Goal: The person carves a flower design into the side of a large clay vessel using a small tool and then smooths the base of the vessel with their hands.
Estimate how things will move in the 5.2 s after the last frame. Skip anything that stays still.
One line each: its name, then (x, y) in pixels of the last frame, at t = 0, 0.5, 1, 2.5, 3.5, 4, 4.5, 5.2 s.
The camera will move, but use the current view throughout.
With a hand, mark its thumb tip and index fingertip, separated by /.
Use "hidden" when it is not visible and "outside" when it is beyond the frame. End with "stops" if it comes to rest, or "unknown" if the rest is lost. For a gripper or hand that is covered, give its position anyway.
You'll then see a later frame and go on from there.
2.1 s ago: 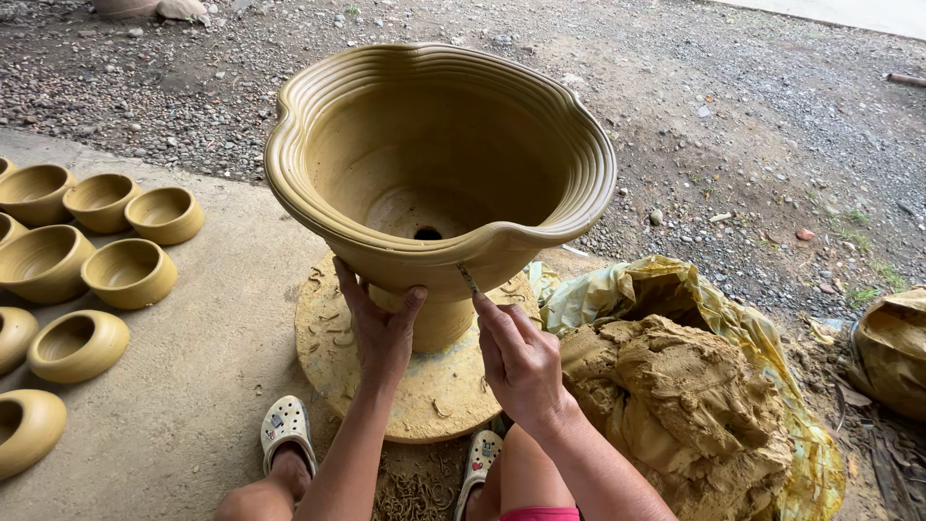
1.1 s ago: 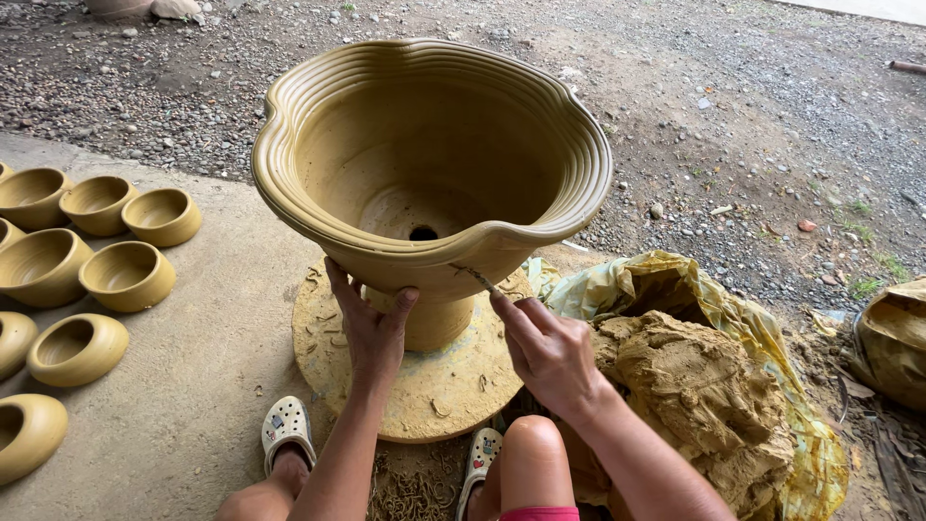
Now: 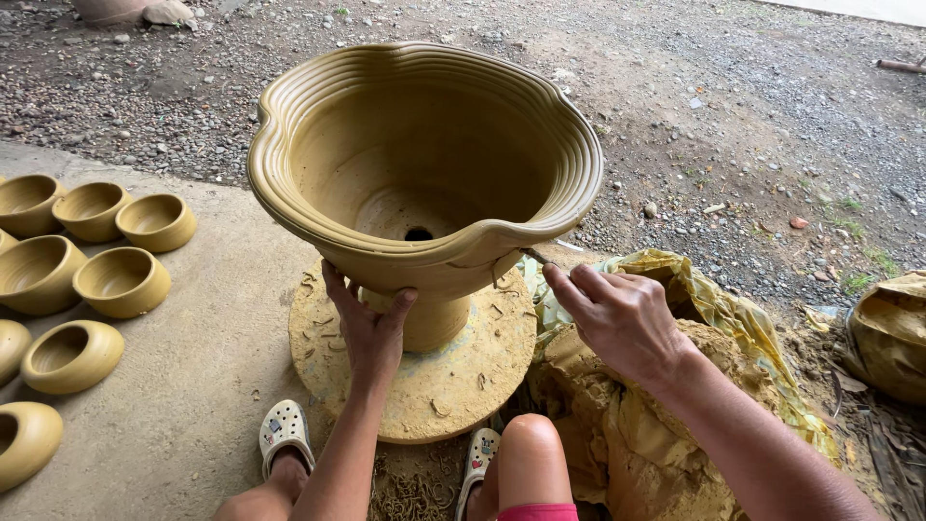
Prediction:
small thin carving tool: (540, 259) (544, 256) (471, 387) (607, 378) (608, 359) (506, 303) (502, 271) (535, 257)
left hand: (414, 294)/(324, 258) (419, 294)/(326, 256) (461, 369)/(462, 376) (488, 271)/(513, 268) (530, 301)/(535, 319) (406, 308)/(323, 286) (432, 287)/(308, 230) (424, 285)/(301, 233)
right hand: (577, 291)/(549, 268) (576, 296)/(554, 267) (503, 421)/(486, 395) (605, 394)/(607, 367) (604, 377)/(610, 348) (524, 315)/(519, 301) (532, 291)/(520, 266) (560, 269)/(551, 256)

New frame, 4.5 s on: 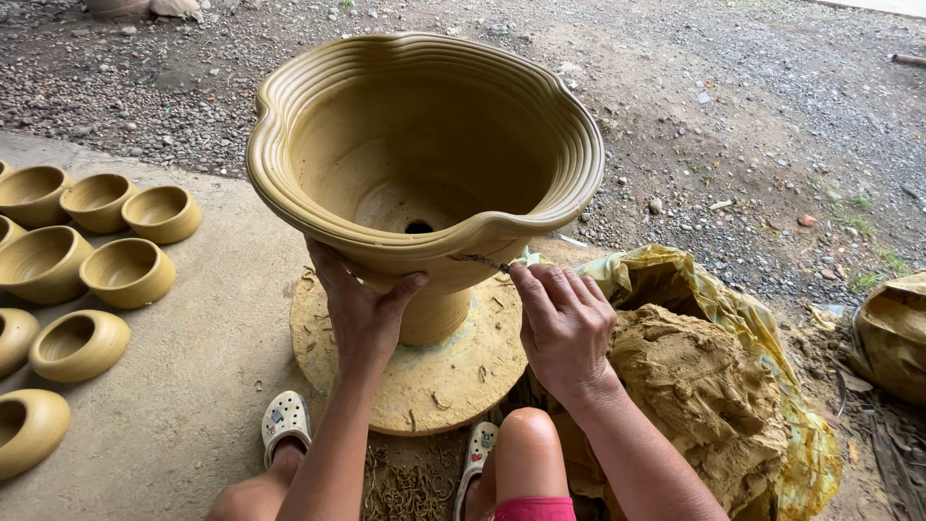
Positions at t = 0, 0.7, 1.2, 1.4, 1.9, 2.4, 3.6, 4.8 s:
small thin carving tool: (499, 266) (533, 253) (468, 342) (512, 306) (495, 271) (487, 277) (465, 290) (467, 301)
left hand: (429, 282)/(306, 224) (421, 279)/(299, 227) (436, 327)/(439, 331) (365, 300)/(369, 297) (420, 282)/(312, 236) (419, 285)/(312, 237) (409, 296)/(328, 261) (379, 277)/(299, 254)
right hand: (530, 287)/(517, 261) (559, 265)/(549, 251) (496, 341)/(491, 336) (527, 320)/(529, 304) (502, 300)/(503, 272) (496, 313)/(495, 282) (474, 320)/(469, 293) (472, 324)/(475, 296)

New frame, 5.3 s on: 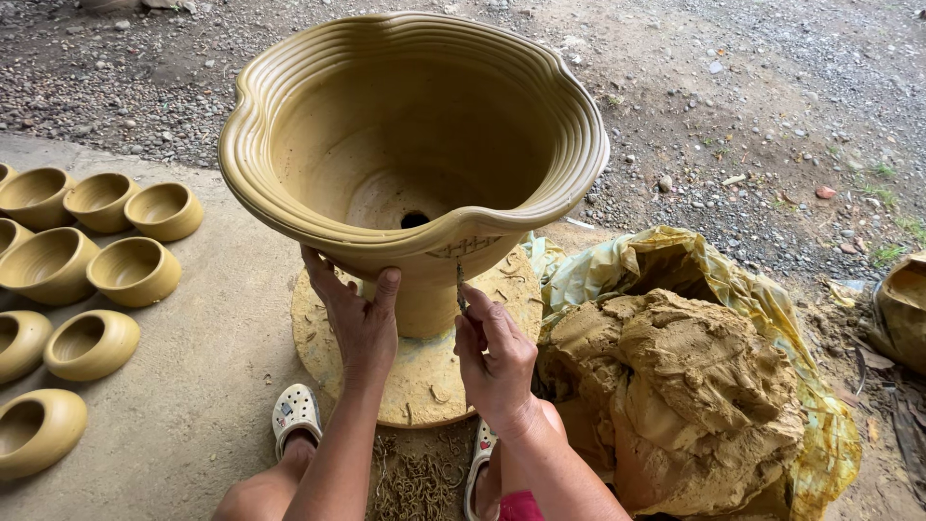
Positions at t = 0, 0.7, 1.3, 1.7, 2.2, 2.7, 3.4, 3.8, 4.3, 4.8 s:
small thin carving tool: (462, 288) (455, 281) (450, 286) (454, 300) (449, 386) (461, 333) (439, 300) (441, 298) (464, 305) (470, 287)
left hand: (394, 277)/(301, 243) (395, 276)/(303, 244) (392, 277)/(299, 245) (389, 276)/(296, 244) (410, 358)/(422, 361) (406, 313)/(311, 286) (421, 292)/(310, 256) (422, 292)/(320, 250) (419, 292)/(317, 247) (411, 298)/(305, 253)
right hand: (466, 316)/(467, 287) (457, 314)/(458, 288) (454, 317)/(452, 293) (464, 329)/(460, 307) (463, 407)/(468, 388) (465, 363)/(467, 332) (445, 329)/(446, 302) (447, 327)/(444, 303) (472, 335)/(467, 311) (482, 316)/(477, 291)

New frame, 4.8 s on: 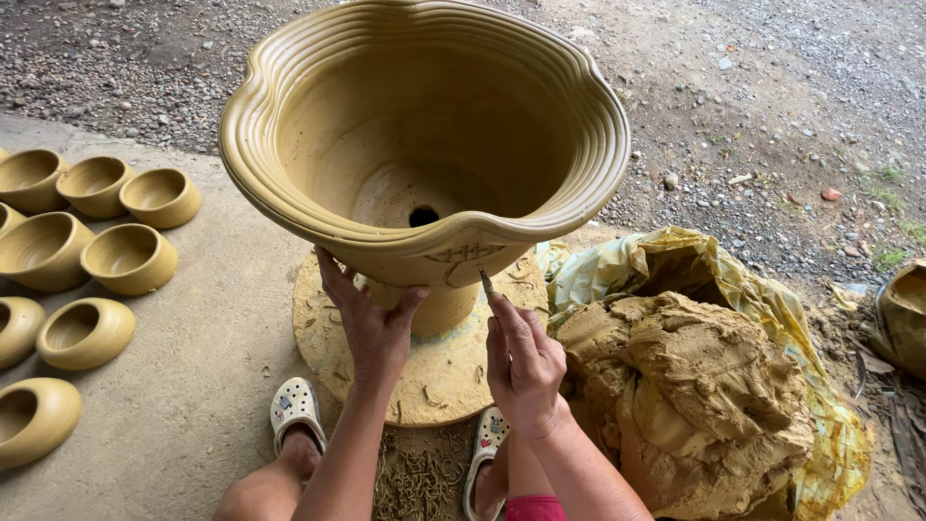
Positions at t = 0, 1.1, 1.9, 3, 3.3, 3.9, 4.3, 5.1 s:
small thin carving tool: (488, 287) (491, 299) (482, 285) (483, 274) (501, 278) (494, 283) (492, 274) (591, 269)
right hand: (498, 317)/(495, 291) (499, 334)/(498, 313) (499, 318)/(490, 291) (500, 307)/(490, 279) (512, 309)/(506, 280) (514, 319)/(506, 292) (509, 306)/(498, 276) (601, 286)/(590, 263)

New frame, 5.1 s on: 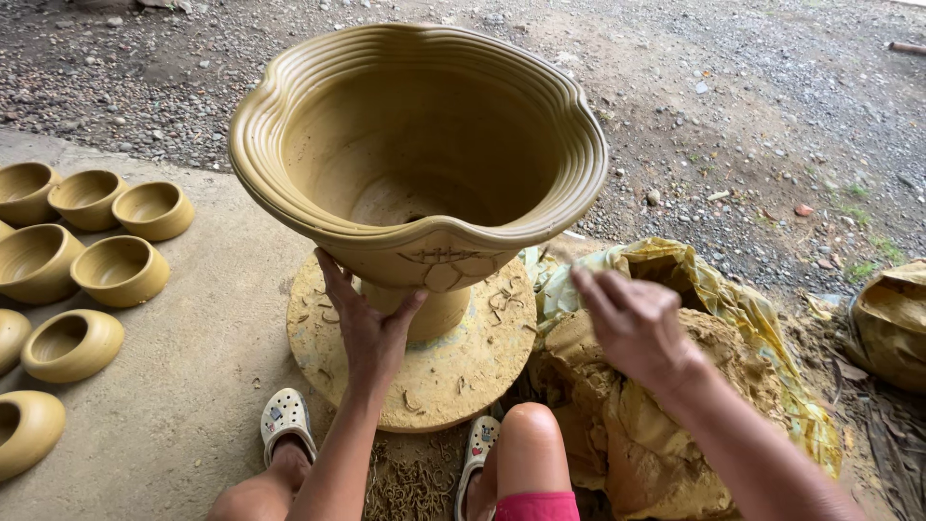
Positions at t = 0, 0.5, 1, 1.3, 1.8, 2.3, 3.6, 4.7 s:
small thin carving tool: (576, 269) (469, 359) (471, 294) (474, 290) (464, 301) (481, 301) (490, 297) (470, 299)
large clay vessel with wavy rim: (418, 174) (421, 167) (421, 167) (419, 165) (419, 162) (409, 157) (414, 163) (412, 163)
left hand: (424, 294)/(319, 252) (421, 345)/(425, 348) (391, 287)/(283, 258) (404, 278)/(291, 238) (423, 282)/(306, 246) (426, 283)/(296, 245) (434, 285)/(315, 249) (432, 283)/(316, 251)
right hand: (586, 285)/(575, 264) (490, 370)/(487, 365) (476, 315)/(479, 286) (478, 308)/(481, 280) (460, 322)/(467, 294) (479, 330)/(481, 304) (487, 322)/(495, 291) (466, 325)/(473, 292)

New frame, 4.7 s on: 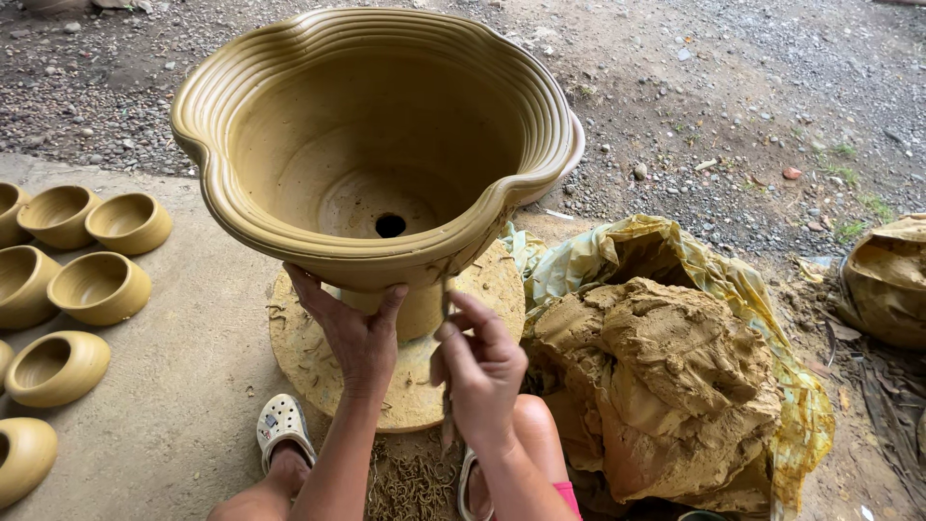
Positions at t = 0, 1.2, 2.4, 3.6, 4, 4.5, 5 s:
small thin carving tool: (446, 302) (466, 290) (458, 297) (464, 287) (471, 290) (463, 279) (466, 281)
right hand: (443, 331)/(449, 295) (469, 316)/(471, 288) (464, 324)/(462, 296) (473, 319)/(470, 295) (482, 319)/(477, 294) stops

